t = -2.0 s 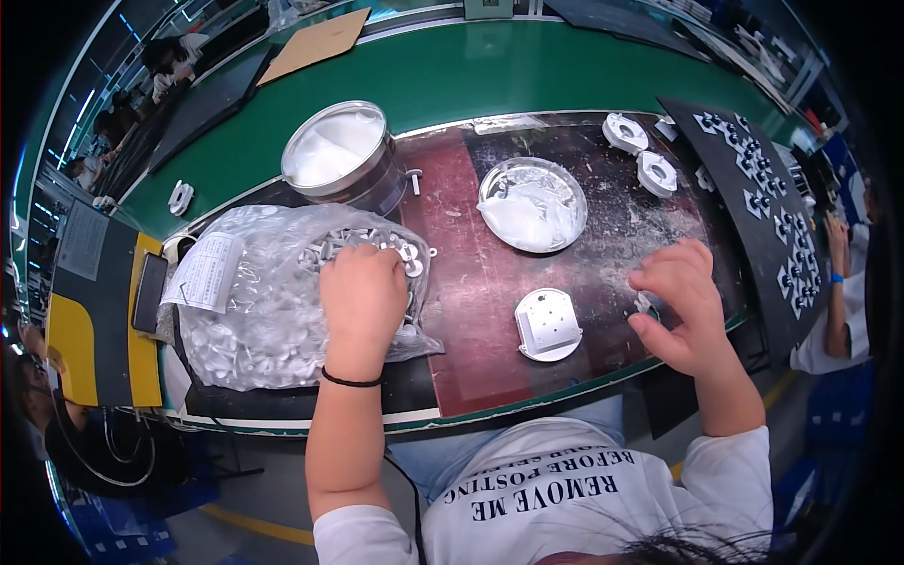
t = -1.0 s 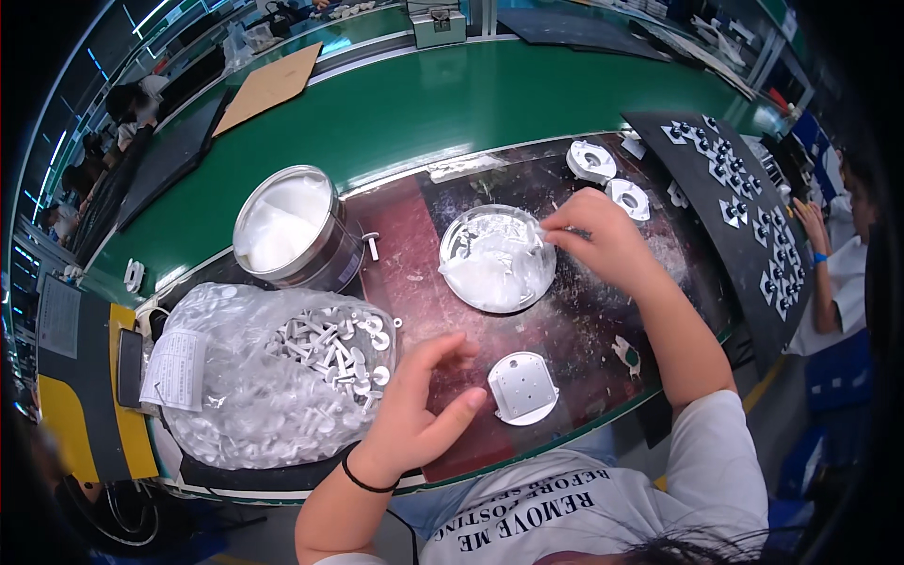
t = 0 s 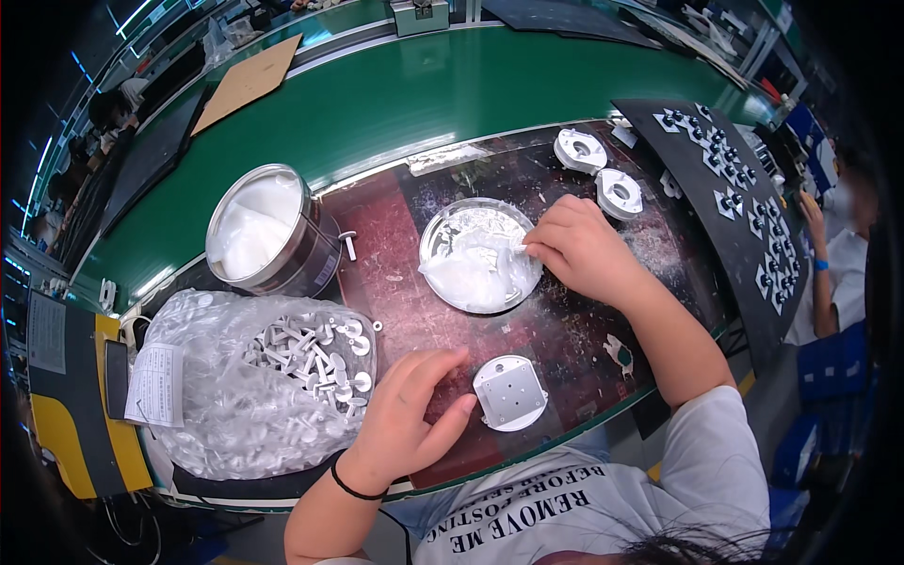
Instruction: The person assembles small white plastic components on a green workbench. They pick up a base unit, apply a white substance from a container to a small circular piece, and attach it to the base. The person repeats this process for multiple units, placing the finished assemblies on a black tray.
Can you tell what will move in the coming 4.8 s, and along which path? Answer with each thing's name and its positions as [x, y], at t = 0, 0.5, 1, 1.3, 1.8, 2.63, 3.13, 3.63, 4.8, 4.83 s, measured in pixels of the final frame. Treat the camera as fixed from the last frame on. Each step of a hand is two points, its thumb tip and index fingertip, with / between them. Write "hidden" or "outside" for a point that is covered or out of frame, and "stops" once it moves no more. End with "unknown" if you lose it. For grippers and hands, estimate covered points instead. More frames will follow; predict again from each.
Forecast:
white round base with square plate: [510, 393] [510, 393] [508, 397] [508, 398] [506, 400] [490, 398] [455, 90] [390, 119] stops
white round plastic base: [579, 150] [579, 150] [579, 150] [579, 150] [579, 150] [579, 150] [579, 150] [579, 150] [506, 420] [508, 419]
white flat-headed plastic pin: [520, 249] [533, 319] [517, 356] [518, 363] [522, 368] [480, 369] [484, 78] [459, 90] hidden hidden
left hand: [463, 401]/[460, 349] [499, 441]/[466, 331] [509, 434]/[479, 329] [507, 433]/[477, 329] [509, 434]/[475, 324] [497, 428]/[434, 339] [490, 402]/[435, 331] [484, 408]/[458, 339] [507, 455]/[508, 386] [505, 454]/[507, 383]
right hand: [534, 252]/[533, 244] [533, 341]/[519, 326] [524, 365]/[505, 351] [527, 370]/[508, 357] [528, 372]/[511, 361] [518, 369]/[489, 349] [496, 96]/[491, 109] [495, 113]/[498, 108] [509, 362]/[472, 386] [520, 361]/[482, 379]

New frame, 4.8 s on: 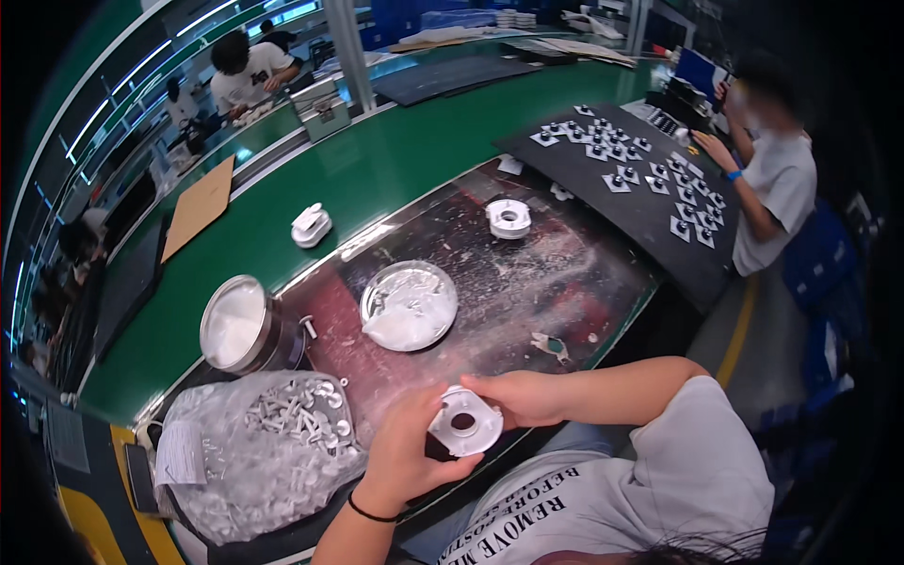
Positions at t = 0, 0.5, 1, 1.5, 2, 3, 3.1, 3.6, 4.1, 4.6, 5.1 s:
white round plastic base: [465, 422] [451, 412] [451, 411] [456, 419] [456, 419] [448, 413] stops
square plate with black lens: [616, 182] [616, 182] [625, 181] [436, 374] [434, 406] [448, 411] stops
left hand: [477, 454]/[448, 389] [461, 444]/[421, 369] [459, 445]/[415, 366] [424, 412]/[421, 396] [423, 409]/[420, 402] [465, 439]/[423, 356] [465, 439]/[420, 356] [463, 438]/[419, 358] [464, 440]/[418, 358] [342, 406]/[333, 399] [342, 402]/[336, 395]
right hand: [462, 374]/[443, 401] [619, 193]/[644, 184] [614, 189]/[637, 181] [463, 388]/[462, 354] [452, 403]/[429, 388] [480, 425]/[459, 410] [479, 425]/[460, 411] [480, 424]/[461, 411] [478, 426]/[460, 411] [505, 399]/[488, 380] [510, 377]/[500, 371]

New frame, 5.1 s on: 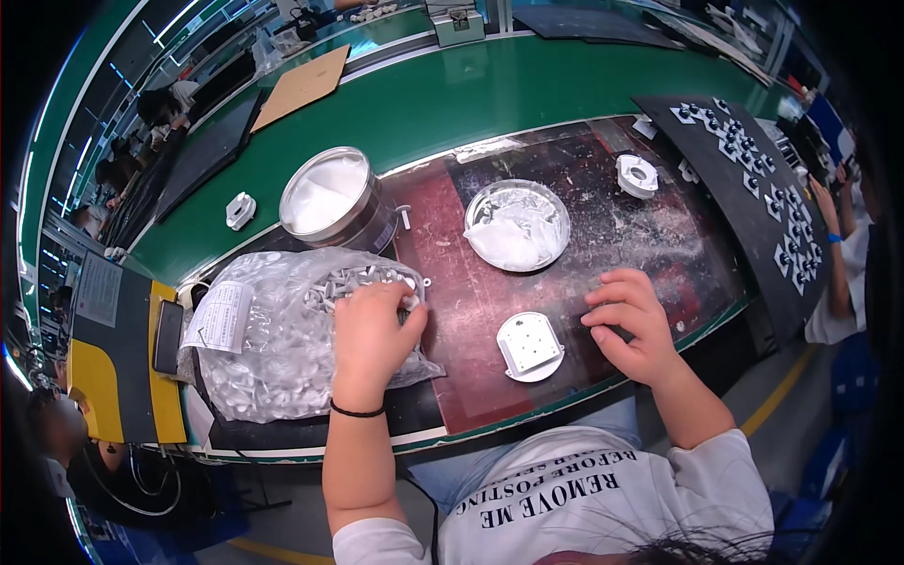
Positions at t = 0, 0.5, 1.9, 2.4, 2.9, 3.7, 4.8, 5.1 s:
white round plastic base: [530, 349] [530, 349] [530, 349] [530, 349] [530, 349] [530, 349] [531, 345] [513, 321]
white flat-headed plastic pin: hidden [466, 310] [562, 212] [558, 214] [558, 216] [526, 295] [521, 314] [501, 295]
square plate with black lens: [530, 343] [530, 343] [530, 343] [530, 343] [530, 343] [531, 345] [531, 342] [513, 321]
left hand: [411, 305]/[407, 297] [451, 306]/[425, 311] [480, 322]/[484, 304] [481, 324]/[486, 305] [481, 326]/[485, 308] [527, 389]/[484, 266] [529, 385]/[497, 271] [522, 364]/[456, 273]
right hand: [595, 333]/[590, 322] [489, 351]/[491, 328] [566, 223]/[567, 216] [563, 226]/[564, 219] [563, 225]/[564, 220] [528, 312]/[513, 300] [569, 342]/[554, 318] [549, 308]/[531, 295]

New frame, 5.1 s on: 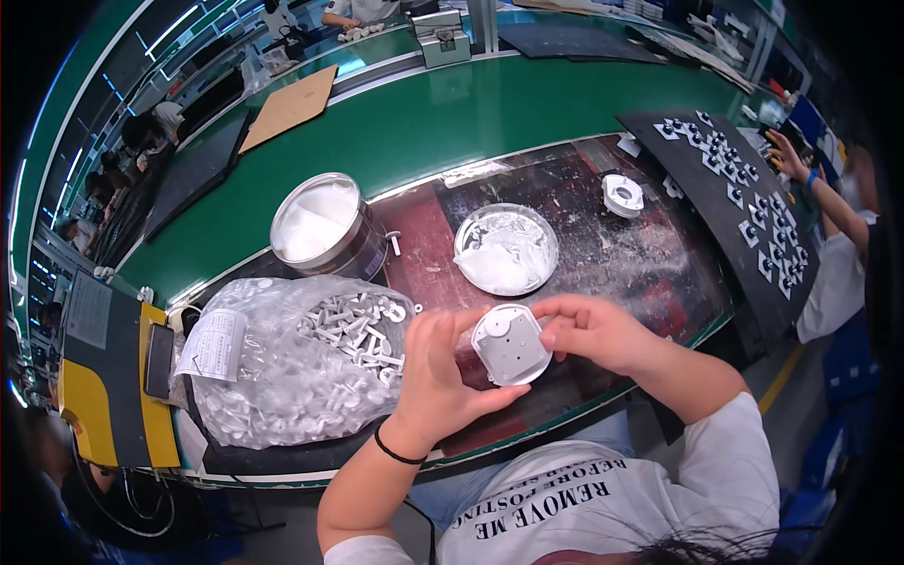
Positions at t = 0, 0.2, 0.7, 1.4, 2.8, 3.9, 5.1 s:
white round plastic base: [510, 347] [496, 208] [478, 130] [465, 135] stops
white round plastic base: [621, 195] [621, 195] [621, 195] [621, 219] [533, 377] [530, 378] [541, 389]
white flat-headed plastic pin: [497, 323] [483, 172] [478, 112] [465, 114] [465, 114] hidden hidden
square plate with black lens: [510, 347] [495, 200] [477, 123] [464, 126] stops
square plate with black lens: [766, 266] [766, 266] [766, 266] [766, 266] [766, 266] [765, 264] [559, 358]
left hand: [516, 385]/[451, 301] [502, 359]/[447, 288] [453, 332]/[440, 286] [456, 345]/[454, 300] [520, 414]/[511, 320] [515, 414]/[512, 319] [511, 393]/[517, 369]
right hand: [540, 330]/[522, 317] [522, 199]/[511, 206] [505, 129]/[504, 133] [618, 227]/[612, 219] [751, 269]/[773, 266] [752, 274]/[771, 254] [578, 374]/[557, 306]

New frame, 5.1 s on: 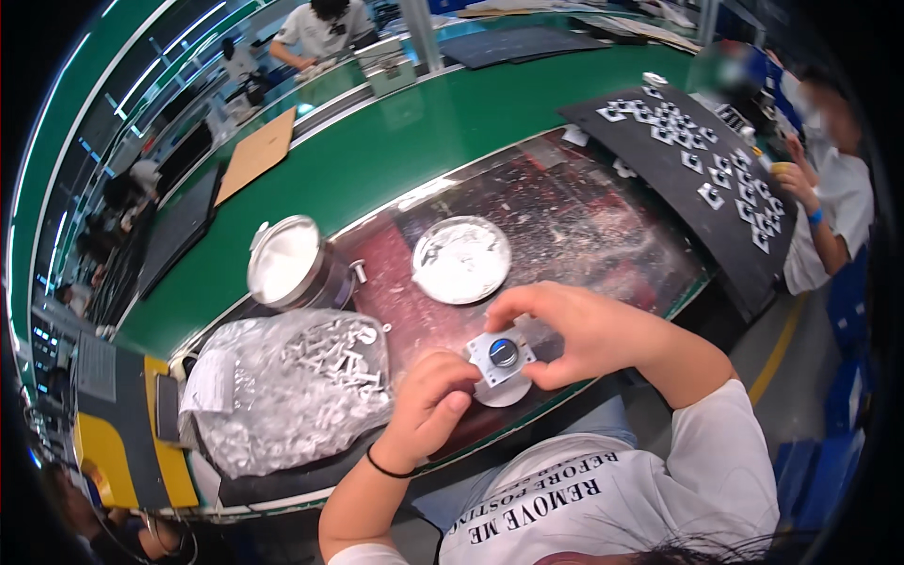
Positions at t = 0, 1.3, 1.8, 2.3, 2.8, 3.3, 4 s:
square plate with black lens: [500, 355] [497, 373] stops
left hand: [470, 394]/[476, 371] [508, 406]/[466, 314] [511, 409]/[465, 316] [513, 408]/[470, 319] [512, 407]/[470, 317] [512, 408]/[470, 321] [364, 349]/[358, 330]
right hand: [532, 368]/[496, 306] [523, 395]/[508, 365] [522, 392]/[510, 365] [527, 392]/[511, 368] [528, 391]/[513, 369] [532, 403]/[519, 374] [559, 371]/[545, 343]

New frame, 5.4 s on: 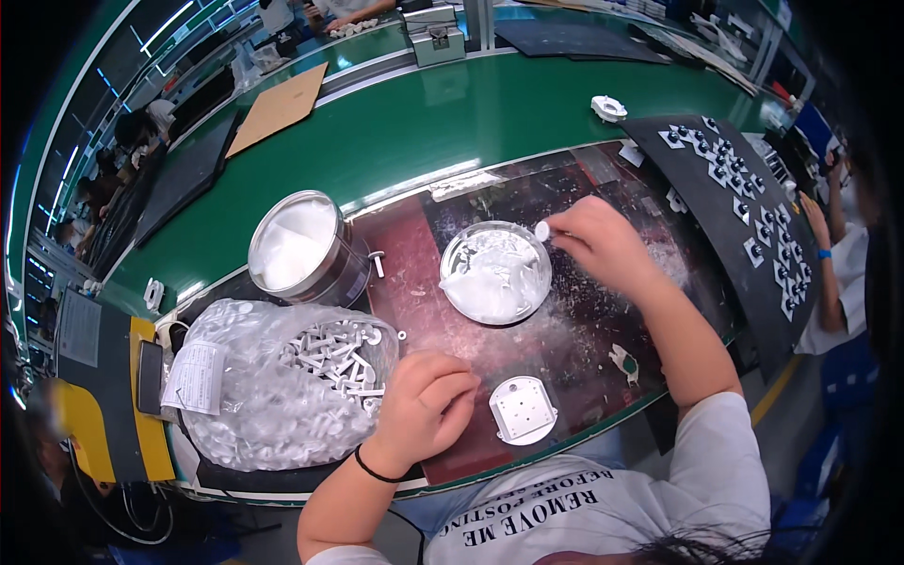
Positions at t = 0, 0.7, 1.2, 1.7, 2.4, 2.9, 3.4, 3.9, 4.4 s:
white flat-headed plastic pin: [542, 230] [542, 257] [541, 258] [539, 256] [538, 257] [539, 255] [544, 249] [551, 341] [528, 369]
left hand: [466, 389]/[472, 380] [464, 393]/[473, 382] [464, 392]/[473, 381] [464, 393]/[473, 382] [463, 393]/[473, 382] [464, 393]/[473, 382] [465, 395]/[473, 385] [505, 444]/[483, 351] [520, 442]/[504, 347]
right hand: [559, 242]/[553, 227] [556, 259]/[553, 250] [556, 262]/[549, 252] [561, 262]/[547, 254] [554, 262]/[550, 255] [559, 258]/[549, 253] [560, 252]/[552, 245] [544, 359]/[529, 346] [525, 385]/[515, 370]

